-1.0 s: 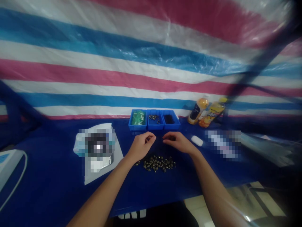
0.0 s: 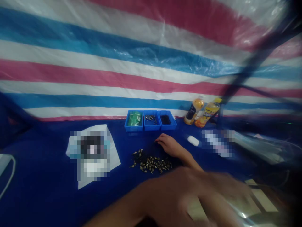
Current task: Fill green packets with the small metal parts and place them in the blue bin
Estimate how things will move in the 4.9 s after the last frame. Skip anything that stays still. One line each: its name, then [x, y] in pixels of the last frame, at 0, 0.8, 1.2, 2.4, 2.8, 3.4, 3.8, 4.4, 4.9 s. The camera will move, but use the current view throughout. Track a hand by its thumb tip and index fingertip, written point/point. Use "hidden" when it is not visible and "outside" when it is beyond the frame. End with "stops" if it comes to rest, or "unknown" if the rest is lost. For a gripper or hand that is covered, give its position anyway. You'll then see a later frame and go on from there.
small black part: hidden hidden hidden hidden hidden hidden hidden [163, 150] [158, 143]
right hand: [160, 142]/[155, 142] [166, 130]/[169, 128] [171, 132]/[170, 132] [162, 132]/[161, 131] [164, 131]/[166, 136] [168, 129]/[169, 126] [166, 152]/[163, 151] [166, 150]/[163, 151] [160, 144]/[159, 142]

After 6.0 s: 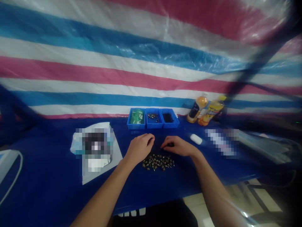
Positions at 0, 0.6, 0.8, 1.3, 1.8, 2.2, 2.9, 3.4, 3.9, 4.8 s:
small black part: [161, 148] [160, 140] [159, 141] [160, 137] hidden hidden hidden hidden hidden hidden
right hand: [165, 149]/[162, 148] [163, 141]/[161, 141] [161, 143]/[160, 140] [162, 136]/[163, 143] [167, 132]/[167, 131] [158, 150]/[153, 150] [159, 146]/[156, 147] [160, 139]/[159, 137] [161, 135]/[163, 142] [162, 143]/[159, 142]

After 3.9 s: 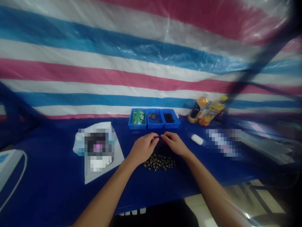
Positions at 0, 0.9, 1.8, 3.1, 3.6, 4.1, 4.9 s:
left hand: [157, 139]/[159, 138] [155, 140]/[157, 139] [154, 139]/[156, 139] [153, 146]/[159, 148] stops
right hand: [162, 136]/[164, 142] [163, 143]/[160, 142] [161, 149]/[159, 150] [165, 137]/[168, 139] [170, 129]/[171, 133] [164, 140]/[162, 136] [163, 142]/[160, 143]

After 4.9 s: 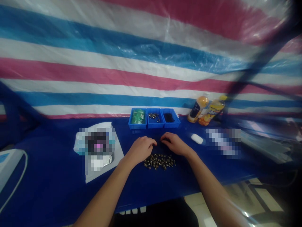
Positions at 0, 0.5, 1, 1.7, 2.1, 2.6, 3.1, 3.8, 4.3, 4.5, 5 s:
small black part: hidden hidden hidden hidden hidden [157, 141] [159, 139] [166, 131] hidden hidden hidden
left hand: [152, 145]/[159, 146] [158, 141]/[159, 141] [158, 140]/[160, 140] [150, 139]/[156, 139] [146, 141]/[151, 142] [153, 139]/[155, 140] [159, 140]/[160, 141] [156, 137]/[159, 137] [148, 137]/[150, 136] [145, 135]/[146, 134] [145, 135]/[147, 134]
right hand: [163, 142]/[161, 143] [162, 140]/[160, 137] [162, 137]/[163, 140] [170, 128]/[170, 127] [157, 146]/[153, 145] [159, 142]/[157, 142] [160, 141]/[160, 138] [166, 130]/[167, 135] [167, 132]/[166, 130] [160, 141]/[157, 139] [154, 150]/[146, 151]

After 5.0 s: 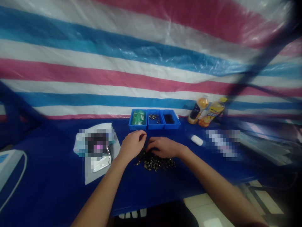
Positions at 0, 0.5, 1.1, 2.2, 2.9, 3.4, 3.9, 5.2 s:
left hand: [145, 136]/[147, 136] [147, 137]/[148, 136] [149, 141]/[151, 140] [152, 144]/[153, 146] [151, 144]/[153, 146] [151, 144]/[152, 146] [152, 143]/[153, 145] [155, 139]/[156, 141]
right hand: [154, 151]/[146, 153] [155, 151]/[149, 150] [158, 147]/[152, 145] [159, 138]/[158, 137] [170, 125]/[170, 123] [157, 146]/[154, 142] [157, 144]/[153, 143] [159, 140]/[155, 139]

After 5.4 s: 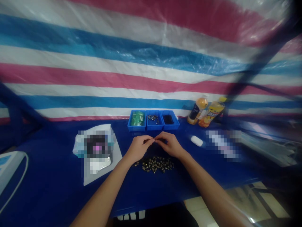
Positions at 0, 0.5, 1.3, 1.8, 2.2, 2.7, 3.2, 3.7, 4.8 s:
left hand: [154, 140]/[155, 142] [152, 137]/[153, 137] [151, 147]/[151, 147] [151, 146]/[152, 147] [150, 146]/[151, 147] [151, 146]/[151, 147] [151, 144]/[152, 144] [153, 141]/[154, 140] [152, 143]/[154, 145]
right hand: [157, 141]/[155, 141] [169, 126]/[170, 124] [156, 145]/[153, 144] [155, 146]/[154, 145] [159, 140]/[156, 139] [165, 130]/[167, 137] [158, 141]/[156, 138] [158, 140]/[157, 142] [156, 145]/[154, 145]

